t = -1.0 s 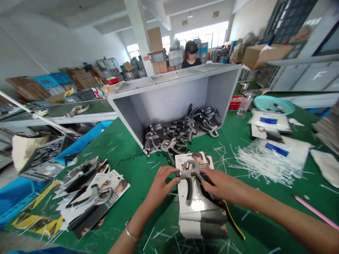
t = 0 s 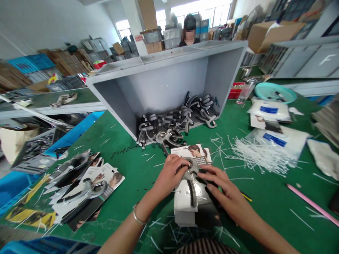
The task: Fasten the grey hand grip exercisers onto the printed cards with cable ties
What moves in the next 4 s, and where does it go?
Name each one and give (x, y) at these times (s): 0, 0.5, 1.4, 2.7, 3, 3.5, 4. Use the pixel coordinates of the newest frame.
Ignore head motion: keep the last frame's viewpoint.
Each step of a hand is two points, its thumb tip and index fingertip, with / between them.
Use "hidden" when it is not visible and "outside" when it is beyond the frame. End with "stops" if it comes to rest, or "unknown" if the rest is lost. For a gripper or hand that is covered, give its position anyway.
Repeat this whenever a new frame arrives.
grey hand grip exerciser: (194, 178) (193, 178) (191, 178) (191, 177) (191, 177) (191, 171) (191, 179)
left hand: (189, 168)/(193, 167) (191, 173)/(195, 171) (189, 168)/(191, 167) (188, 168)/(191, 168) (189, 168)/(192, 168) (202, 189)/(202, 193) (196, 203)/(180, 179)
right hand: (209, 187)/(198, 179) (196, 179)/(195, 180) (193, 169)/(192, 172) (192, 170)/(191, 175) (192, 171)/(191, 174) (195, 171)/(189, 169) (199, 186)/(195, 185)

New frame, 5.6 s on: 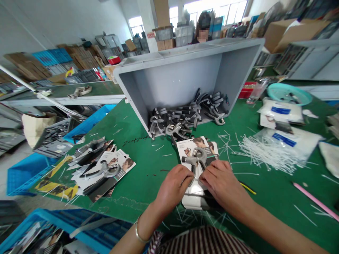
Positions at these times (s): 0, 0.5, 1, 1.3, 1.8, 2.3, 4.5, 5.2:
black smartphone: hidden hidden hidden hidden hidden hidden outside (233, 152)
left hand: (193, 178)/(196, 179) (195, 178)/(197, 179) (195, 179)/(197, 180) (195, 179)/(196, 180) (196, 180)/(195, 182) (199, 187)/(196, 171) (191, 162)/(184, 152) (192, 125)/(205, 124)
right hand: (201, 178)/(203, 182) (200, 179)/(201, 182) (202, 179)/(205, 183) (201, 178)/(204, 182) (198, 180)/(197, 178) (202, 180)/(202, 182) outside (219, 170)/(225, 143)

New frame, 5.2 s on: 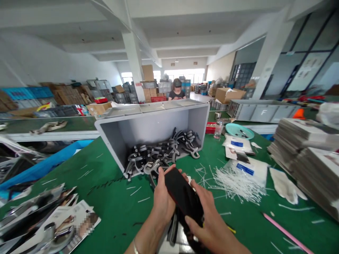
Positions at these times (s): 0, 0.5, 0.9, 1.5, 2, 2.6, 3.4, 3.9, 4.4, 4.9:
grey hand grip exerciser: (173, 227) (173, 227) (173, 227) (173, 227) (173, 227) (173, 227) (166, 209) (170, 206) (171, 203) (163, 185)
printed card: (172, 231) (172, 231) (172, 231) (172, 231) (172, 231) (172, 231) (168, 209) (169, 205) (170, 203) (164, 184)
black smartphone: (184, 200) (231, 218) (256, 218) (264, 217) (264, 239) (310, 237) stops
yellow and black cutting pliers: (231, 229) (231, 229) (231, 229) (231, 229) (231, 229) (231, 229) (232, 219) (198, 226) (197, 214) (189, 250)
left hand: (164, 168)/(176, 165) (202, 175)/(224, 180) (200, 195)/(198, 178) unknown
right hand: (191, 215)/(193, 183) (235, 213)/(209, 225) (256, 215)/(235, 217) (265, 217)/(248, 208) (268, 237)/(251, 226) (240, 250)/(236, 244) (231, 225)/(227, 224) (200, 227)/(192, 235) (193, 217)/(194, 230) outside

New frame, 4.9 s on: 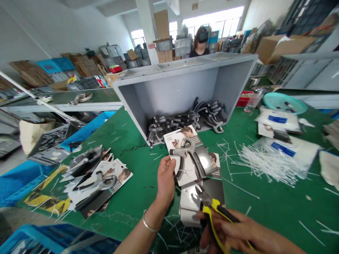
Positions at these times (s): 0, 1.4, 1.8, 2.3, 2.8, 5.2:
grey hand grip exerciser: (188, 155) (90, 171) stops
printed card: (189, 155) (90, 173) stops
yellow and black cutting pliers: (216, 215) (243, 198) (242, 206) stops
printed card: hidden (199, 178) (199, 179) (196, 179) (195, 179) (181, 189)
white cable tie: hidden hidden (234, 183) (238, 172) (234, 162) (177, 178)
left hand: (176, 160)/(175, 157) (93, 167)/(93, 161) (195, 170)/(188, 158) (190, 167)/(187, 159) (184, 170)/(181, 161) unknown
right hand: (221, 222)/(201, 216) (240, 210)/(243, 196) (236, 185)/(236, 187) (241, 172)/(238, 174) (231, 162)/(224, 157) (179, 176)/(176, 176)

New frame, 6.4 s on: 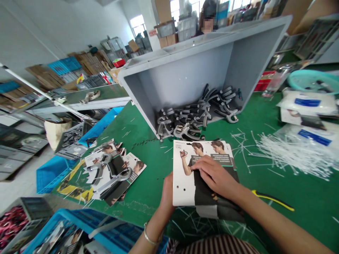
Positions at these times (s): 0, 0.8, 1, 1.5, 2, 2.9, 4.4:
printed card: (195, 173) (190, 172) (193, 172) (204, 168) (205, 164) (209, 175) (207, 164)
white cable tie: (191, 169) (192, 168) (201, 165) hidden hidden hidden hidden
white cable tie: hidden hidden hidden (246, 162) (255, 156) (202, 154) (188, 149)
right hand: (201, 170)/(191, 171) (195, 168)/(196, 170) (204, 162)/(203, 164) (247, 163)/(249, 165) (267, 151)/(261, 148) (204, 154)/(197, 150) (190, 147)/(189, 149)

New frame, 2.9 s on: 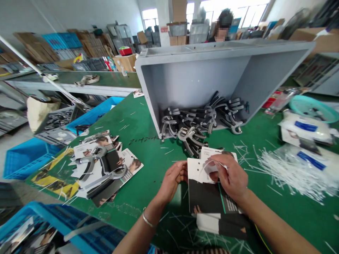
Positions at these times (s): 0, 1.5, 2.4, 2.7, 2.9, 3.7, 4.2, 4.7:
printed card: (213, 186) (210, 173) (208, 175) (208, 176) (200, 169) (216, 180) stops
grey hand grip exerciser: hidden (237, 126) (237, 126) (237, 126) (237, 126) (252, 131) (225, 163) (224, 175)
white cable tie: (213, 164) (195, 155) (194, 162) (195, 157) (190, 170) (214, 193) (214, 193) hidden
left hand: (181, 162)/(190, 163) (189, 178)/(192, 178) (190, 161)/(188, 155) (193, 153)/(193, 152) (192, 159)/(189, 155) (197, 178)/(192, 164) (216, 164)/(221, 154) (223, 162)/(228, 160)
right hand: (217, 165)/(211, 159) (199, 154)/(196, 156) (196, 162)/(196, 164) (198, 160)/(197, 161) (239, 138)/(236, 138) (242, 130)/(238, 133) (232, 171)/(238, 178) (228, 180)/(226, 182)

